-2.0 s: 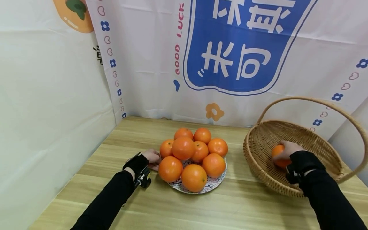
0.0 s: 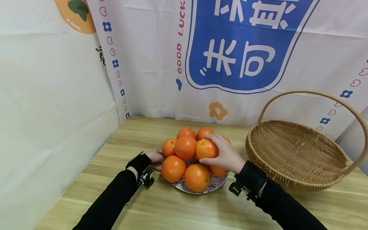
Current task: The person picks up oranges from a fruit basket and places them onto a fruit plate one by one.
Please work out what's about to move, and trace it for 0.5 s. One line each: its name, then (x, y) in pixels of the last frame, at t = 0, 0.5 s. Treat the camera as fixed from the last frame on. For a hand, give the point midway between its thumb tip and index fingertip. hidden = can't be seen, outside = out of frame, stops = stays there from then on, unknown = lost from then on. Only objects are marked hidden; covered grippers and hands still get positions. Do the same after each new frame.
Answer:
right hand: (196, 148) (193, 155)

